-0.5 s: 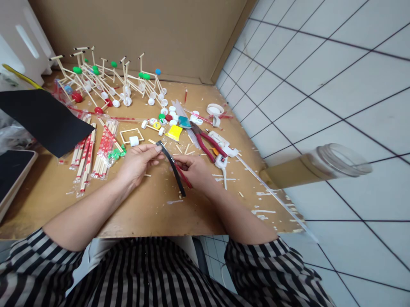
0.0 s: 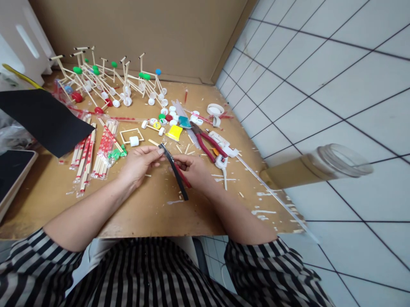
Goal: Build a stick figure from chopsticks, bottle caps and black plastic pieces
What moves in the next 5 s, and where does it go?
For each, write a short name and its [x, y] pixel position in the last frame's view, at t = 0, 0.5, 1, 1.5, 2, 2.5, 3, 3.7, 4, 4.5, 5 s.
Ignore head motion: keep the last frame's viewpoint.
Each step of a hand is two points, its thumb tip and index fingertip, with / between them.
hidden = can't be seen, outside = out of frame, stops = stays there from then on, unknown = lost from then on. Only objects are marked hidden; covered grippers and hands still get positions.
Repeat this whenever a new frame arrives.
red-handled scissors: [177, 168] [178, 168] [194, 152] [181, 155] [186, 152] [187, 153] [178, 161] [190, 150] [193, 161] [191, 165] [185, 165]
narrow black plastic strip: [176, 170] [176, 171] [163, 155] [161, 147] [163, 149] [162, 147] [160, 158] [154, 163] [158, 160] [162, 162] [161, 164]
left hand: [170, 148]/[164, 150] [171, 149]/[164, 151] [157, 139]/[149, 142] [157, 139]/[148, 140] [154, 139]/[148, 140] [148, 135]/[144, 132] [165, 158]/[168, 153] [169, 157]/[159, 159] [173, 154]/[160, 156] [177, 157]/[163, 158] [177, 157]/[165, 158]
right hand: [165, 168]/[159, 166] [166, 167]/[159, 166] [179, 151]/[182, 147] [168, 162]/[167, 152] [172, 156]/[173, 145] [172, 159]/[171, 149] [167, 166]/[163, 157] [172, 151]/[172, 139] [182, 164]/[174, 155] [182, 167]/[173, 166] [179, 169]/[169, 168]

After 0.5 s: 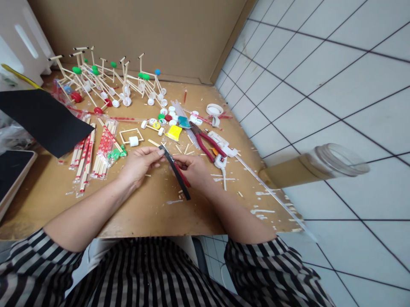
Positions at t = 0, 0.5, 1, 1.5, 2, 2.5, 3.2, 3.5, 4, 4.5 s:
red-handled scissors: [177, 168] [194, 152] [181, 155] [186, 152] [186, 153] [177, 161] [190, 150] [192, 161] [190, 165] [184, 165]
narrow black plastic strip: [176, 171] [163, 155] [160, 147] [163, 149] [162, 147] [160, 158] [154, 163] [158, 160] [162, 162] [161, 164]
left hand: [171, 149]/[163, 151] [157, 139]/[149, 142] [157, 139]/[148, 140] [154, 139]/[148, 140] [148, 135]/[144, 132] [164, 158]/[167, 153] [169, 157]/[159, 159] [173, 154]/[160, 156] [177, 157]/[163, 158] [176, 157]/[165, 158]
right hand: [166, 166]/[159, 166] [179, 151]/[181, 147] [168, 162]/[166, 152] [172, 156]/[172, 145] [172, 159]/[171, 149] [166, 166]/[163, 157] [172, 151]/[172, 139] [182, 164]/[173, 155] [182, 167]/[173, 165] [179, 168]/[169, 168]

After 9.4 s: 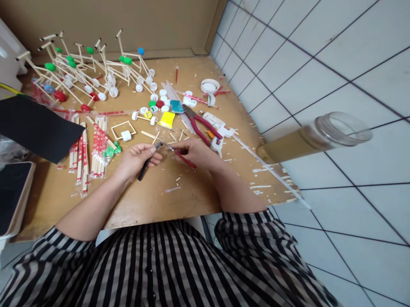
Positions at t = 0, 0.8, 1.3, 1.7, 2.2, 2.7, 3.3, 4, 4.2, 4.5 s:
red-handled scissors: [177, 153] [175, 156] [175, 156] [175, 157] [173, 156] [182, 149] [181, 156] [185, 167] [184, 168] [179, 168]
narrow black plastic strip: [148, 160] [149, 159] [149, 159] [149, 160] [146, 165] [110, 163] [71, 161] [60, 172] stops
left hand: [164, 146]/[156, 149] [163, 145]/[157, 147] [163, 146]/[157, 148] [162, 147]/[157, 150] [163, 148]/[157, 150] [136, 141]/[134, 142] [73, 164]/[79, 167] [121, 160]/[124, 163] [121, 162]/[121, 166] [125, 162]/[126, 165]
right hand: [171, 156]/[163, 159] [173, 159]/[159, 158] [174, 160]/[163, 161] [173, 160]/[163, 162] [172, 160]/[166, 164] [184, 152]/[177, 153] [184, 158]/[176, 157] [190, 166]/[185, 165] [189, 167]/[184, 166] [185, 168]/[178, 165]

